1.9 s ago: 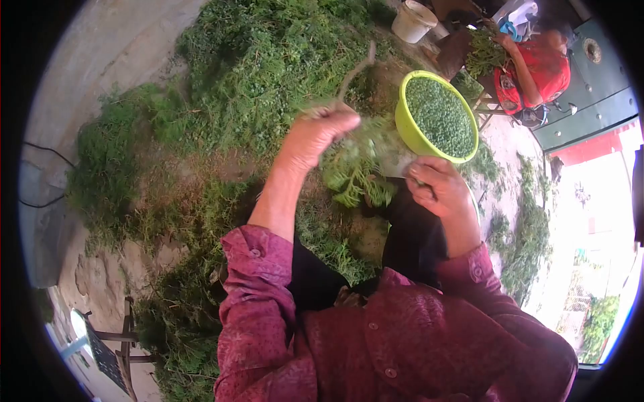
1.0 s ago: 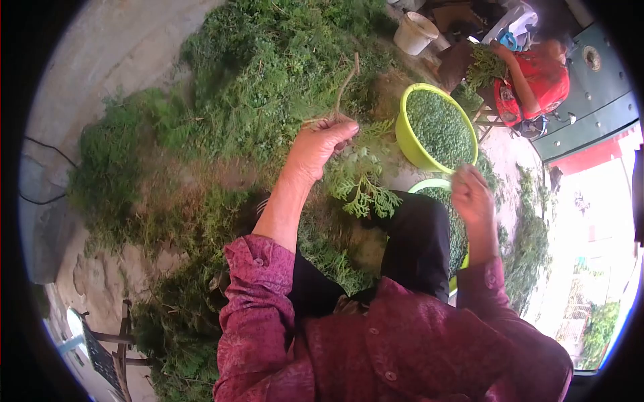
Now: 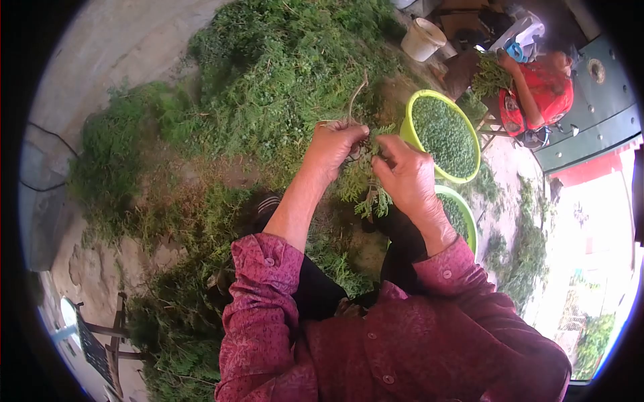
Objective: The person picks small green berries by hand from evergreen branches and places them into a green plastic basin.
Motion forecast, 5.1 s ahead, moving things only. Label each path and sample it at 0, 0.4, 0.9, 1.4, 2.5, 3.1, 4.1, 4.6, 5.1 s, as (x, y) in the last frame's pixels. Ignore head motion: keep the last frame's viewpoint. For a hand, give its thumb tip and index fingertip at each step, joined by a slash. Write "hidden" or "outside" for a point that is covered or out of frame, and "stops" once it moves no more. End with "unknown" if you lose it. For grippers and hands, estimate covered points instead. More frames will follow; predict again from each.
evergreen branch with long curved stem: (362, 169) (358, 168) (364, 163) (360, 164) (346, 157) (338, 129) (332, 128) hidden hidden
handful of small green berries: hidden hidden (425, 176) hidden hidden (379, 168) (425, 195) (434, 201) hidden
left hand: (366, 129)/(362, 131) (365, 130)/(362, 133) (355, 122)/(352, 123) (354, 122)/(352, 124) (352, 122)/(351, 132) (325, 106)/(324, 113) (309, 103)/(309, 110) (199, 240)/(199, 245) (259, 202)/(254, 200)
right hand: (380, 159)/(383, 141) (379, 156)/(378, 142) (429, 163)/(424, 161) (379, 167)/(376, 156) (352, 150)/(365, 153) (383, 148)/(375, 151) (471, 224)/(473, 216) (429, 205)/(431, 197) (347, 177)/(346, 173)

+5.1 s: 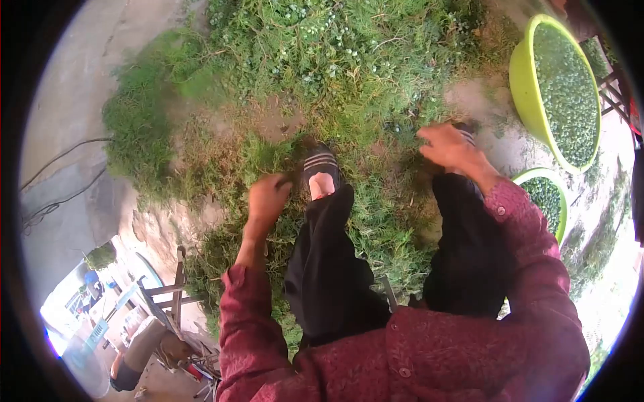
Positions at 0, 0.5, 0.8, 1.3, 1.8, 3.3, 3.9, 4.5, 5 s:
left hand: (289, 187)/(284, 181) (333, 143)/(331, 139) (338, 139)/(332, 136) (337, 137)/(333, 132) (333, 136)/(329, 135) (379, 175)/(376, 173) (383, 179)/(379, 165) (380, 151)/(386, 161) (386, 164)/(384, 173)
right hand: (425, 145)/(425, 135) (373, 157)/(369, 156) (378, 163)/(373, 159) (387, 146)/(383, 147) (394, 141)/(389, 143) (388, 164)/(388, 167) (405, 137)/(411, 138) (390, 160)/(390, 159) (381, 157)/(379, 149)

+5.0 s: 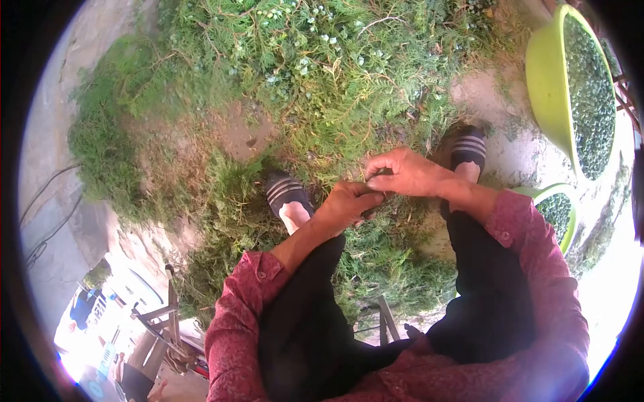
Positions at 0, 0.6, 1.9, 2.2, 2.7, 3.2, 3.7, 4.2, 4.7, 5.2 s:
small evergreen sprig: hidden hidden (372, 167) (359, 154) (354, 155) (357, 169) (377, 177) (372, 175) (365, 173) (316, 175)
handful of small green berries: hidden hidden hidden hidden (379, 157) (419, 157) (416, 157) (414, 158) (459, 165) (496, 172)
left hand: (380, 196)/(378, 208) (377, 203)/(374, 213) (378, 186)/(381, 185) (370, 180)/(372, 188) (362, 185)/(370, 188) (355, 198)/(358, 205) (370, 210)/(373, 216) (363, 208)/(363, 212) (367, 208)/(359, 219) (306, 203)/(311, 203)
right hand: (373, 190)/(370, 175) (378, 196)/(375, 184) (386, 184)/(385, 185) (381, 199)/(383, 197) (366, 175)/(373, 164) (407, 154)/(401, 163) (382, 202)/(384, 199) (400, 174)/(405, 173) (372, 207)/(386, 185) (499, 162)/(493, 160)

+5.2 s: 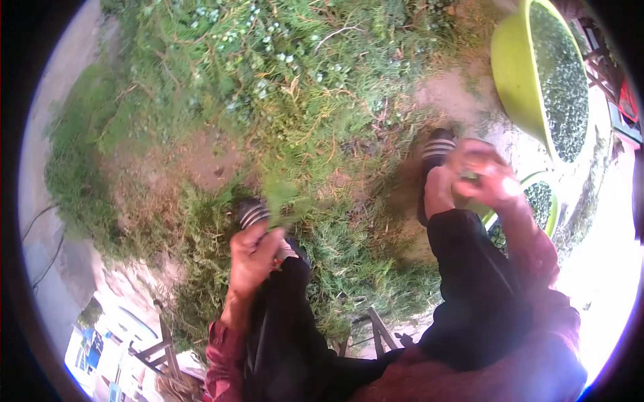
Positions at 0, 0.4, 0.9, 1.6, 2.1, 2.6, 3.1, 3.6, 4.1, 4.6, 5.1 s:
forked evergreen sprig: hidden hidden (338, 132) (313, 174) (320, 186) (326, 204) (336, 215) (339, 229) (339, 233) (342, 247) (341, 249)
handful of small green berries: hidden hidden hidden hidden hidden (361, 166) (357, 173) (353, 181) (349, 190) (360, 194) hidden
left hand: (278, 233)/(283, 232) (243, 287)/(235, 280) (299, 221)/(291, 198) (318, 191)/(323, 180) (335, 206)/(341, 205) (330, 224)/(338, 225) (331, 240)/(337, 240) (330, 246)/(334, 249) (331, 252)/(334, 246) (329, 267)/(334, 254) (329, 270)/(334, 262)
right hand: (471, 166)/(465, 165) (513, 214)/(514, 193) (365, 121)/(382, 125) (346, 209)/(358, 196) (340, 198)/(349, 185) (357, 186)/(349, 171) (370, 174)/(364, 175) (375, 182)/(369, 182) (346, 205)/(340, 206) (365, 202)/(347, 198) (380, 183)/(383, 190)

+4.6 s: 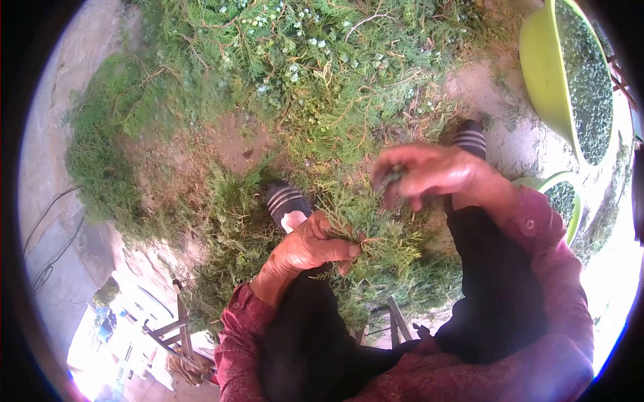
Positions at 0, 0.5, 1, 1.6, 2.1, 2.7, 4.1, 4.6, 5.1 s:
forked evergreen sprig: (370, 231) (369, 234) (363, 218) (361, 213) (356, 195) (353, 192) hidden hidden hidden
feathery evergreen branch with berries: hidden hidden hidden hidden hidden hidden (353, 60) (281, 9) hidden
handful of small green berries: (392, 177) hidden hidden (396, 188) (386, 189) hidden hidden hidden hidden
left hand: (357, 249)/(363, 237) (357, 253)/(362, 245) (365, 247)/(363, 253) (354, 232)/(359, 232) (357, 208)/(360, 200) (340, 216)/(344, 214) (351, 91)/(360, 72) (219, 36)/(224, 35) unknown
right hand: (398, 185)/(380, 181) (413, 167)/(416, 175) (371, 234)/(373, 217) (388, 206)/(389, 206) (378, 206)/(381, 207) (423, 207)/(415, 199) (447, 188)/(443, 169) (485, 205)/(482, 178) unknown

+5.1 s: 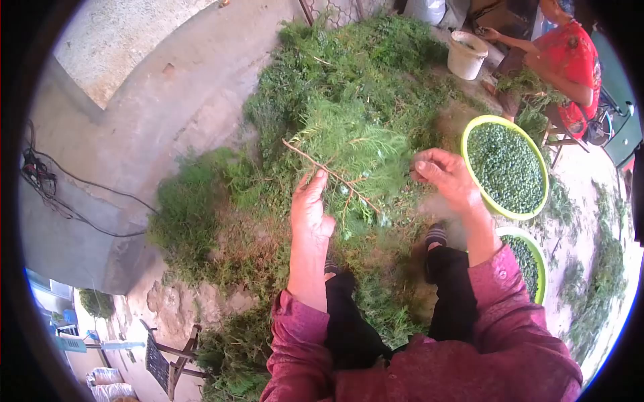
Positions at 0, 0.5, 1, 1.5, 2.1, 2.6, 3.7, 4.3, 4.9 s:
feathery evergreen branch with berries: (344, 166) (351, 167) (321, 182) (307, 193) (310, 199) (312, 206) (310, 215) (296, 225) (295, 217)
left hand: (323, 170)/(319, 165) (336, 175)/(331, 171) (295, 172)/(296, 172) (275, 185)/(285, 183) (264, 187)/(291, 190) (306, 175)/(310, 172) (320, 179)/(318, 183) (296, 182)/(300, 187) (280, 182)/(288, 188)
right hand: (418, 167)/(416, 169) (385, 164)/(383, 157) (362, 201)/(357, 201) (359, 191)/(353, 178) (354, 197)/(355, 200) (405, 157)/(407, 166) (341, 211)/(350, 201) (344, 198)/(343, 203) (359, 194)/(360, 199)

